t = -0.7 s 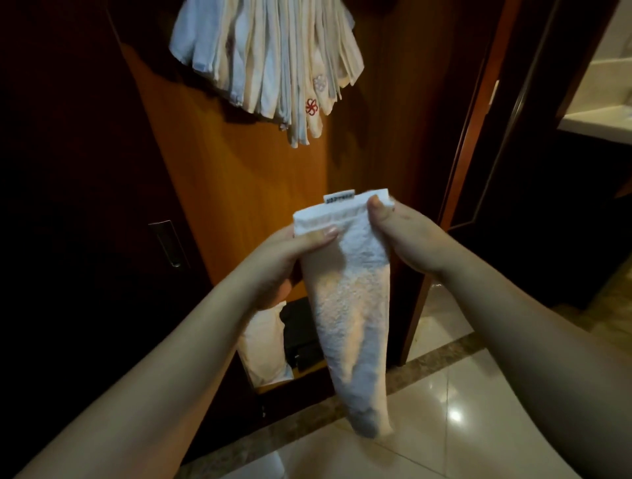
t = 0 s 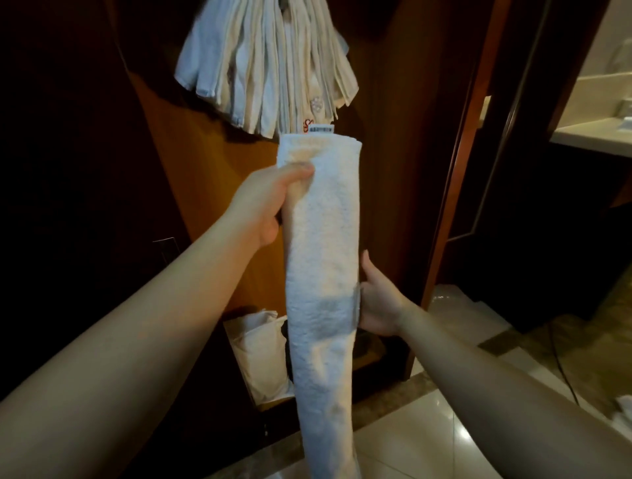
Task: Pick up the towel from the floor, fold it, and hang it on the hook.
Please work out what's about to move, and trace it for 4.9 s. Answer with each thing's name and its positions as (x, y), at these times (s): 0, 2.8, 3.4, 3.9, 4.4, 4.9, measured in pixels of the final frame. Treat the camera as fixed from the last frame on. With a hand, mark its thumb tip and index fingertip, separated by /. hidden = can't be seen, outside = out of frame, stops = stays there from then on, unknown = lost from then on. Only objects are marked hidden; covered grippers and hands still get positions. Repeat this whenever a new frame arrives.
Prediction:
white towel with red flower emblem: (322, 301) (346, 227) (337, 187) (308, 120) (282, 61) (280, 27)
left hand: (312, 171)/(312, 171) (304, 243)/(328, 256) (306, 276)/(306, 270) unknown
right hand: (361, 249)/(318, 275) (369, 170)/(338, 190) (361, 109)/(341, 135) unknown

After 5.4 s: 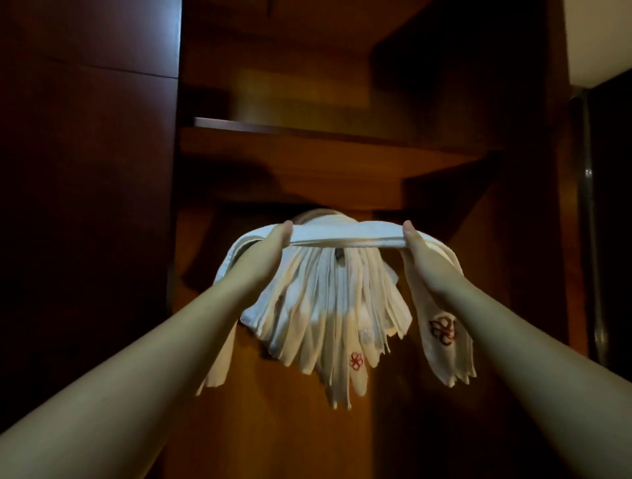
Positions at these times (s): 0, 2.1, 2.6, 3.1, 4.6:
white towel with red flower emblem: (346, 233) hidden (329, 209) (329, 209) hidden

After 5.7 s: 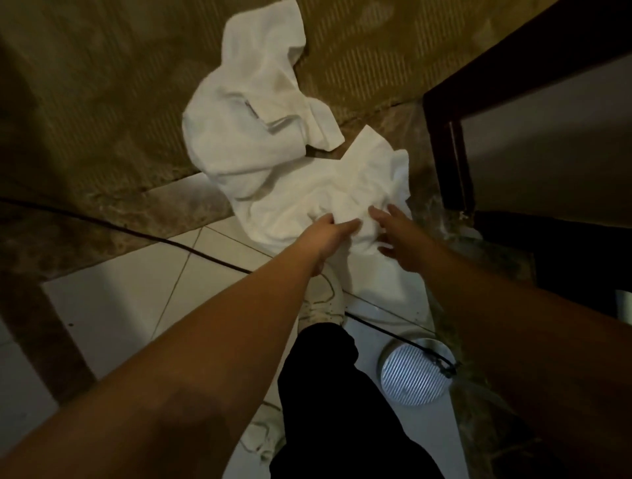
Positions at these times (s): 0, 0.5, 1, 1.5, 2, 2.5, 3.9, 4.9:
white towel with blue flower emblem: (331, 196) (313, 231) (220, 381) hidden hidden hidden hidden hidden
left hand: (357, 222)/(348, 221) (314, 257)/(316, 244) unknown
right hand: (369, 207)/(379, 203) (383, 218)/(348, 241) unknown

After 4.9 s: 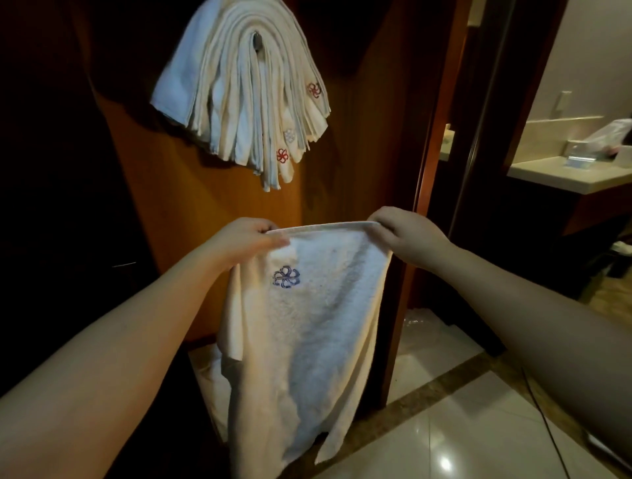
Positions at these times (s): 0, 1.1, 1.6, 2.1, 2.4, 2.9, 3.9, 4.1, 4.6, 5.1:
white towel with blue flower emblem: (301, 341) (329, 312) (321, 361) (320, 399) (319, 386) (343, 348) (352, 331) (355, 326) (354, 341) (361, 357)
left hand: (289, 239)/(285, 242) (230, 237)/(242, 230) (258, 278)/(267, 280) (318, 310)/(332, 304) (311, 315)/(341, 311) (304, 336)/(296, 335) (286, 247)/(286, 245) (278, 230)/(286, 231) (284, 218)/(292, 220) (293, 250)/(304, 253)
right hand: (368, 225)/(366, 228) (443, 207)/(438, 220) (400, 278)/(391, 288) (330, 296)/(315, 286) (327, 298)/(320, 279) (364, 252)/(344, 259) (415, 227)/(398, 237) (424, 216)/(402, 228) (446, 214)/(430, 229) (433, 225)/(413, 237)

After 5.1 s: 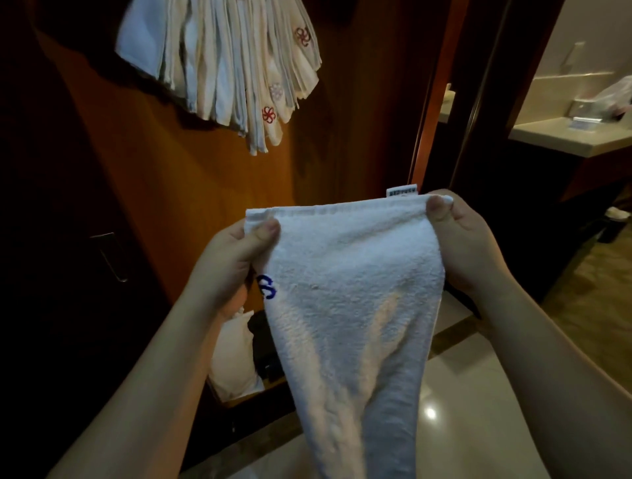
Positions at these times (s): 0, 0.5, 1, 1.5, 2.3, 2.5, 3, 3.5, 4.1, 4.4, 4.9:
white towel with blue flower emblem: (351, 331) (325, 330) (319, 350) (320, 359) (318, 329) (321, 323) (331, 318) (302, 297) (299, 270) (312, 260) (313, 277)
left hand: (276, 217)/(290, 221) (283, 237)/(297, 240) (280, 300)/(291, 299) (314, 312)/(321, 293) (282, 287)/(284, 261) (311, 259)/(312, 244) (329, 252)/(335, 241) (297, 178)/(292, 174) (288, 144)/(286, 141) (280, 120)/(280, 119) (273, 126)/(272, 132)
right hand: (432, 187)/(410, 202) (390, 254)/(369, 251) (343, 301)/(333, 305) (328, 299)/(307, 300) (333, 244)/(317, 251) (319, 226)/(308, 231) (340, 196)/(317, 211) (345, 256)/(312, 265) (320, 270)/(320, 264) (342, 247)/(343, 242) (322, 315)/(308, 298)

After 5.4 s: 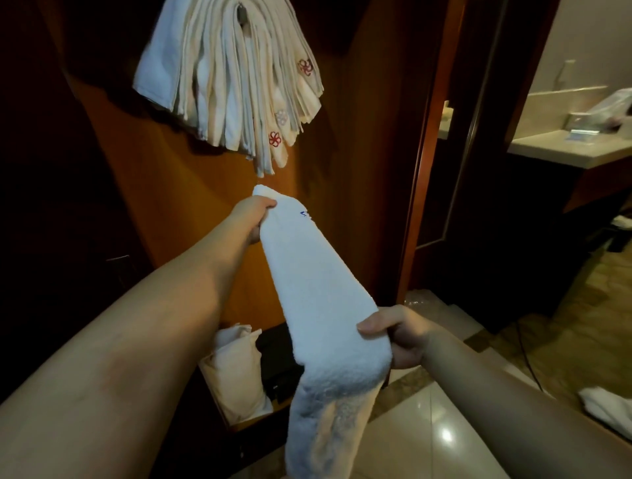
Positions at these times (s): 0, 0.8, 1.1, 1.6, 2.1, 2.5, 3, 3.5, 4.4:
white towel with blue flower emblem: (331, 331) (344, 260) (342, 260) (325, 188) (262, 108) (257, 84) (239, 41) outside outside
left hand: (279, 204)/(267, 207) (303, 260)/(336, 277) (330, 308)/(335, 293) (263, 239)/(281, 242) (295, 145)/(296, 145) (192, 102)/(208, 99) (152, 25)/(168, 39) outside outside
right hand: (356, 340)/(317, 327) (368, 200)/(339, 207) (368, 171)/(346, 179) (336, 119)/(318, 148) (255, 27)/(253, 81) (292, 56)/(299, 78) (304, 22)/(300, 59) outside outside

